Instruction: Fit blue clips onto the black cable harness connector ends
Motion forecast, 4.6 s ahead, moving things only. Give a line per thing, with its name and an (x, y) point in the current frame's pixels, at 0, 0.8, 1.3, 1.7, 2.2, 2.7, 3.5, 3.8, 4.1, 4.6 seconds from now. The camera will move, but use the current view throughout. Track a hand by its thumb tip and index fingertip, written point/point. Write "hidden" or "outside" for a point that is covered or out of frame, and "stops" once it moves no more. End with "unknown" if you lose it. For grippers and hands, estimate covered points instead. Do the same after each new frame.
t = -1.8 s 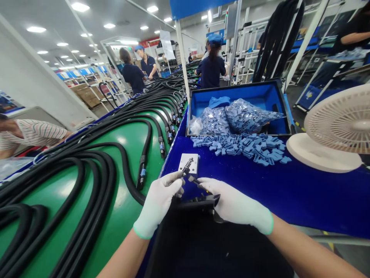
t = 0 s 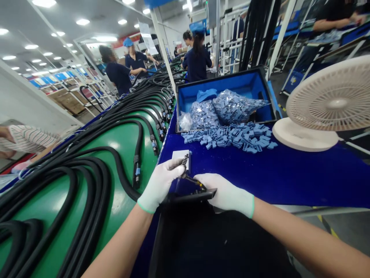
black cable harness: (121, 170) (121, 172) (114, 186) (127, 165) (129, 108) (133, 116) (137, 108) (115, 142) (125, 162) (125, 162)
black cable harness: (106, 193) (106, 193) (106, 193) (106, 193) (106, 193) (106, 193) (106, 193) (103, 193) (102, 193) (14, 250)
yellow and black cutting pliers: (197, 182) (225, 174) stops
blue plastic clip: hidden hidden hidden hidden hidden (211, 142) (169, 155) (119, 187) (125, 213) (125, 213)
left hand: (188, 166)/(189, 161) (196, 189)/(204, 185) (196, 193)/(197, 169) (161, 170)/(160, 167) (168, 133)/(166, 131) (169, 139)/(167, 135) (172, 141)/(171, 137) (124, 163)/(124, 161) (105, 225)/(103, 222) outside/(27, 247)
right hand: (205, 190)/(202, 190) (201, 199)/(197, 168) (201, 200)/(196, 173) (202, 173)/(193, 170) (214, 149)/(213, 148) (210, 146)/(208, 141) (168, 161)/(178, 161) (189, 152)/(193, 156) unknown

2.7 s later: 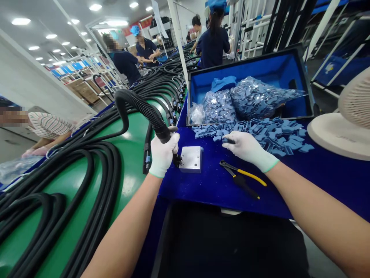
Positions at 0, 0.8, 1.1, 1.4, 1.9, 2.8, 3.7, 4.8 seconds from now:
black cable harness: (139, 104) (144, 96) (120, 133) (132, 154) stops
black cable harness: (115, 181) (115, 181) (108, 185) (105, 187) outside outside (107, 181) (117, 175)
yellow and black cutting pliers: (241, 178) (241, 178) (241, 178) (241, 178) (241, 178) (241, 178) (229, 171) (207, 186)
blue plastic clip: (226, 139) (177, 152) (119, 186) (128, 209) stops
left hand: (179, 134)/(176, 128) (183, 136)/(181, 132) (129, 158)/(130, 155) (110, 219)/(109, 214) outside/(24, 246) (25, 145)/(14, 141) (181, 181)/(181, 171) (195, 170)/(201, 161)
right hand: (225, 143)/(223, 138) (177, 158)/(187, 159) (202, 150)/(206, 154) unknown

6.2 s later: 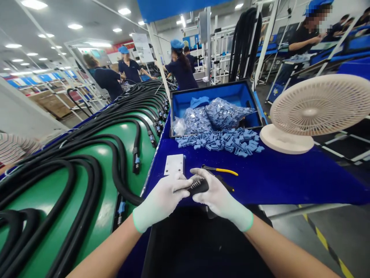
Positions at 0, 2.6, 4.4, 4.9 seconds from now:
black cable harness: (116, 171) (133, 111) hidden hidden
left hand: (188, 189)/(197, 185) (170, 137)/(171, 140) unknown
right hand: (195, 200)/(190, 173) (179, 150)/(178, 150) (168, 168)/(166, 166) unknown

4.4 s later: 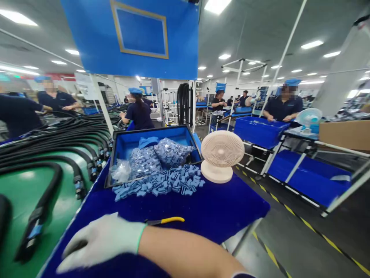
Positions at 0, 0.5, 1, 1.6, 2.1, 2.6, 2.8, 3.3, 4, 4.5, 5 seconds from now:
yellow and black cutting pliers: (164, 222) (164, 222) (164, 222) (143, 245) (115, 272) (123, 267) (128, 261) (137, 257) (168, 226) stops

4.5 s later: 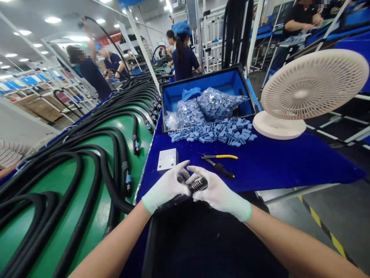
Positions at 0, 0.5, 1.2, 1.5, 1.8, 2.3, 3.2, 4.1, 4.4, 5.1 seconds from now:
black cable harness: (106, 174) (94, 170) (99, 138) (109, 115) (115, 119) (120, 117) (128, 112) (114, 166) stops
black cable harness: (94, 193) (94, 193) (94, 193) (94, 193) (94, 193) (94, 193) (94, 193) outside outside (104, 181)
blue plastic clip: hidden hidden (181, 134) hidden hidden hidden (159, 155) outside stops
left hand: (191, 191)/(189, 161) (135, 175)/(138, 173) (131, 162)/(133, 160) (143, 137)/(142, 135) (146, 139)/(145, 137) unknown
right hand: (194, 197)/(187, 168) (175, 178)/(165, 168) (184, 144)/(183, 144) (191, 146)/(191, 145) (189, 148)/(187, 148) (189, 151)/(188, 147) (154, 160)/(162, 160) (160, 162)/(160, 161) (146, 179)/(144, 173) (174, 208)/(178, 227)

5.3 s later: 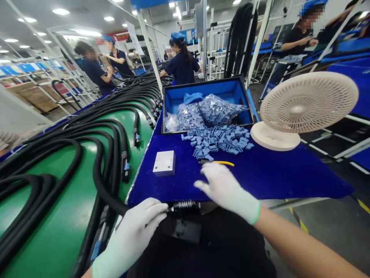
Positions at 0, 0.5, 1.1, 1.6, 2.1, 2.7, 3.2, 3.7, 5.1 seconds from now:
black cable harness: (98, 178) (87, 177) (88, 174) (95, 169) (105, 169) (104, 169) (97, 184) (111, 186) (119, 109)
yellow and black cutting pliers: (216, 163) (189, 178) (170, 180) (177, 180) (180, 179) (209, 172) (209, 172) (209, 172) hidden
left hand: (163, 213)/(170, 208) (158, 179)/(159, 171) (158, 178)/(159, 171) (171, 166)/(174, 156) (172, 166)/(174, 157) (177, 186)/(184, 180) (181, 197)/(178, 164) unknown
right hand: (194, 185)/(201, 180) (200, 188)/(192, 184) (186, 196)/(164, 177) (186, 189)/(177, 183) (188, 186)/(185, 188) (184, 196)/(183, 180) (187, 208)/(186, 189) (181, 210)/(182, 187) (157, 157)/(161, 159)

